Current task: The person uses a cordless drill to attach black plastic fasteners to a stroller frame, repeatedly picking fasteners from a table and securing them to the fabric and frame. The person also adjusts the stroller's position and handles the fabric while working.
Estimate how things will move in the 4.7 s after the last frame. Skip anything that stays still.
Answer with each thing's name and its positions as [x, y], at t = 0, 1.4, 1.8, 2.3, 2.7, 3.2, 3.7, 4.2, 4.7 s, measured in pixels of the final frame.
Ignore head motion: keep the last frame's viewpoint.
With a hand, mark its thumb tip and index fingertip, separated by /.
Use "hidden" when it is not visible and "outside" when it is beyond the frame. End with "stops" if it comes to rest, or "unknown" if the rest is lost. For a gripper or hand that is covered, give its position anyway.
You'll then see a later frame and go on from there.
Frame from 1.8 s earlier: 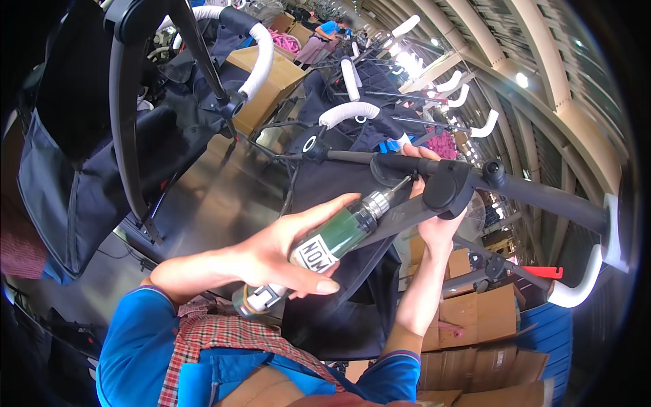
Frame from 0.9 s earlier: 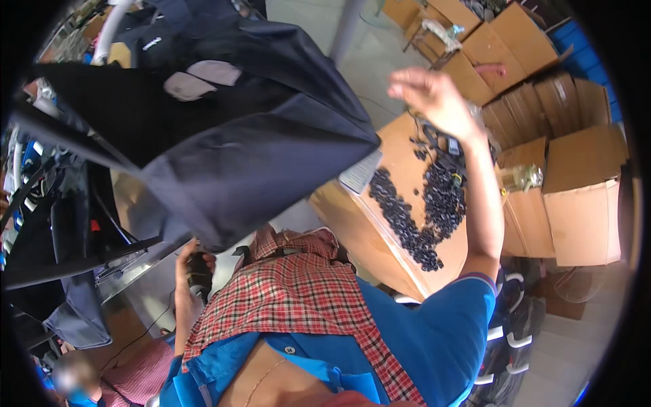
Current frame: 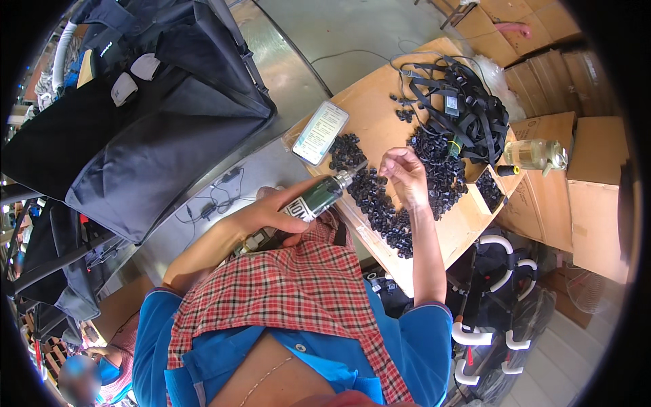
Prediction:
green electric drill: [303, 208] [247, 208] [106, 248] [54, 237] [50, 200] [48, 201] [50, 196] [57, 191] [200, 237]
black stroller with white handles: [148, 102] [148, 102] [148, 102] [108, 87] [90, 94] [75, 114] [57, 129] [65, 131] [145, 88]
small black plastic fastener: hidden [338, 75] [78, 141] [17, 187] [14, 154] [14, 154] [15, 148] hidden hidden
left hand: [306, 228]/[326, 181] [248, 262]/[272, 153] [122, 299]/[101, 184] [62, 269]/[46, 196] [52, 220]/[41, 161] [52, 219]/[38, 166] [51, 211]/[40, 160] [54, 207]/[50, 154] [187, 218]/[198, 220]
right hand: [389, 162]/[389, 154] [342, 86]/[342, 63] [92, 149]/[70, 142] unknown

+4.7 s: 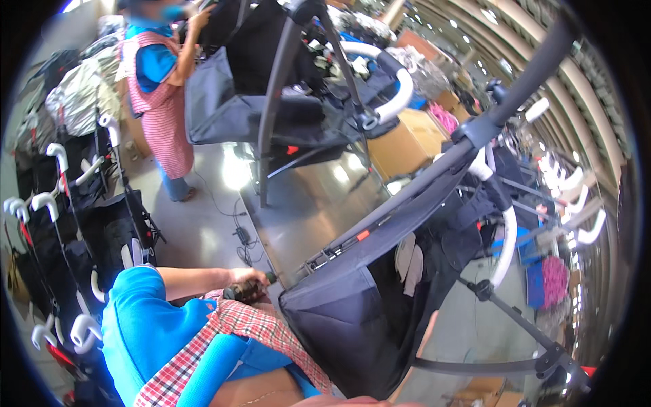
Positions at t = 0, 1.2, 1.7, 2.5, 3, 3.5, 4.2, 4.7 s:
green electric drill: [247, 290] [299, 273] [310, 275] [305, 247] [341, 243] [342, 237] [313, 237] [258, 316]
black stroller with white handles: [397, 265] [302, 130] stops
black stroller with white handles: [498, 173] [498, 173] [497, 212] [455, 267] [432, 281] [430, 281] [401, 311] [375, 345]
left hand: [267, 282]/[263, 290] [305, 280]/[307, 274] [321, 281]/[314, 276] [331, 249]/[334, 238] [378, 240]/[369, 247] [384, 234]/[371, 245] [361, 244]/[356, 250] [274, 327]/[280, 317]
right hand: [439, 309]/[436, 304] [390, 259]/[389, 259] [501, 264]/[496, 269] [369, 236]/[361, 248] [449, 400]/[456, 385] [438, 321]/[427, 319] [421, 345]/[419, 340] outside

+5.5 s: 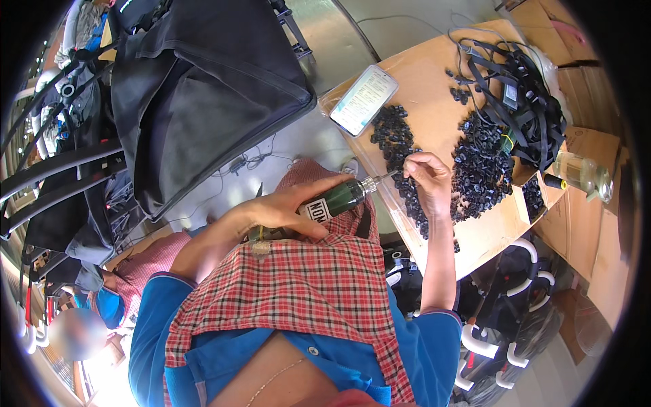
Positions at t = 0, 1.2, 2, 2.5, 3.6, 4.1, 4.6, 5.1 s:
green electric drill: [323, 208] [293, 201] [304, 204] [318, 197] [303, 226] [257, 253] [185, 246] [152, 255]
small black plastic fastener: hidden hidden [468, 127] [400, 138] [415, 183] [383, 223] [180, 173] [113, 203]
left hand: [325, 238]/[350, 178] [284, 229]/[317, 170] [297, 232]/[332, 173] [321, 226]/[347, 164] [278, 275]/[347, 187] [214, 309]/[296, 214] [148, 287]/[171, 185] [144, 303]/[146, 211]
right hand: [408, 167]/[409, 158] [355, 142]/[356, 121] [468, 127]/[471, 127] [403, 146]/[405, 130] [368, 133]/[365, 111] [388, 116]/[383, 95] [392, 112]/[385, 92] [394, 110]/[390, 90]

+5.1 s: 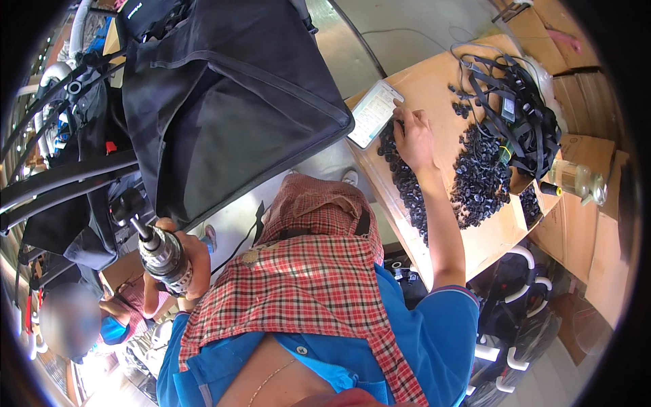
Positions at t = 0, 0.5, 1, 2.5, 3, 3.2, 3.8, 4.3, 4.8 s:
green electric drill: [168, 263] [122, 260] [126, 216] [154, 184] [156, 184] stops
small black plastic fastener: [127, 207] [89, 247] [115, 162] [163, 110] [168, 107] [168, 107] [174, 106] stops
left hand: [154, 312]/[166, 216] [119, 292]/[121, 227] [107, 253]/[128, 180] [115, 229]/[169, 136] [118, 229]/[174, 136] stops
right hand: [400, 124]/[396, 105] [399, 139]/[394, 124] [404, 126]/[403, 114] [406, 117]/[400, 106] [403, 130]/[394, 117] [405, 129]/[396, 117] [407, 125]/[398, 112] [398, 140]/[387, 127] [398, 139]/[387, 126]

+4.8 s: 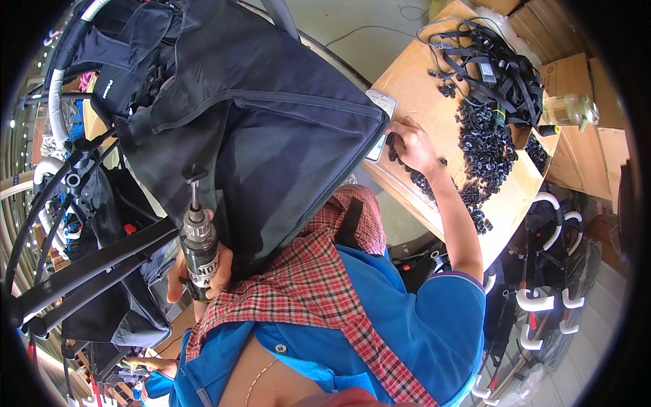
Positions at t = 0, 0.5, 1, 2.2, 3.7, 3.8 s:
green electric drill: [200, 253] [201, 254] [202, 254] [181, 322] [168, 327] [168, 326]
black stroller with white handles: [224, 120] [224, 120] [224, 120] [217, 111] [151, 130] [160, 121]
small black plastic fastener: [193, 173] [195, 172] [198, 170] [137, 296] [127, 279] [127, 277]
right hand: [402, 139]/[388, 131] [403, 135]/[390, 127] [416, 87]/[402, 74] [204, 82]/[200, 82] [115, 218]/[101, 202] [113, 191]/[109, 175]

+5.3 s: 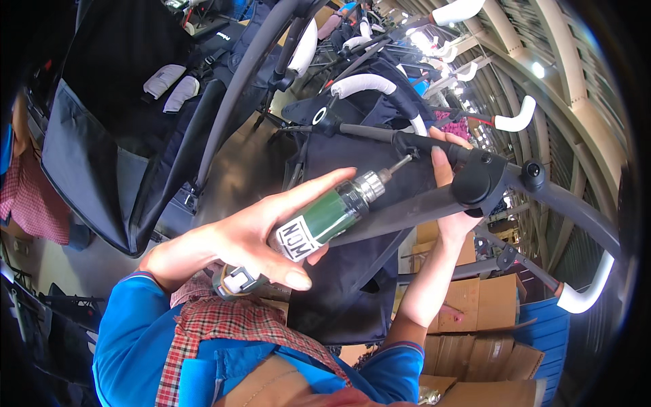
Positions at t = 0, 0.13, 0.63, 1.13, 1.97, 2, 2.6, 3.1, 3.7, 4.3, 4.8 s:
green electric drill: [310, 229] [319, 230] [335, 238] [263, 236] [310, 353] [312, 352] [319, 357] [323, 358] [321, 360] [319, 363] [321, 367]
black stroller with white handles: [371, 214] [373, 217] [371, 222] [345, 278] stops
small black plastic fastener: [414, 155] [429, 163] [443, 158] hidden hidden hidden hidden hidden hidden hidden hidden
left hand: [308, 298]/[346, 173] [319, 300]/[359, 174] [352, 283]/[378, 190] [245, 223]/[291, 209] [323, 359]/[307, 342] [325, 361]/[309, 343] [331, 367]/[321, 349] [332, 373]/[325, 354] [329, 376]/[323, 354] [326, 375]/[322, 353] [330, 380]/[323, 359]
right hand: [433, 150]/[444, 135] [435, 156]/[445, 136] [436, 162]/[448, 137] [447, 217]/[458, 193] [343, 378]/[344, 377] [341, 379]/[342, 379] [343, 382]/[344, 382] [339, 361]/[336, 359] [351, 356]/[342, 352] [344, 339]/[347, 334] [349, 380]/[351, 378]

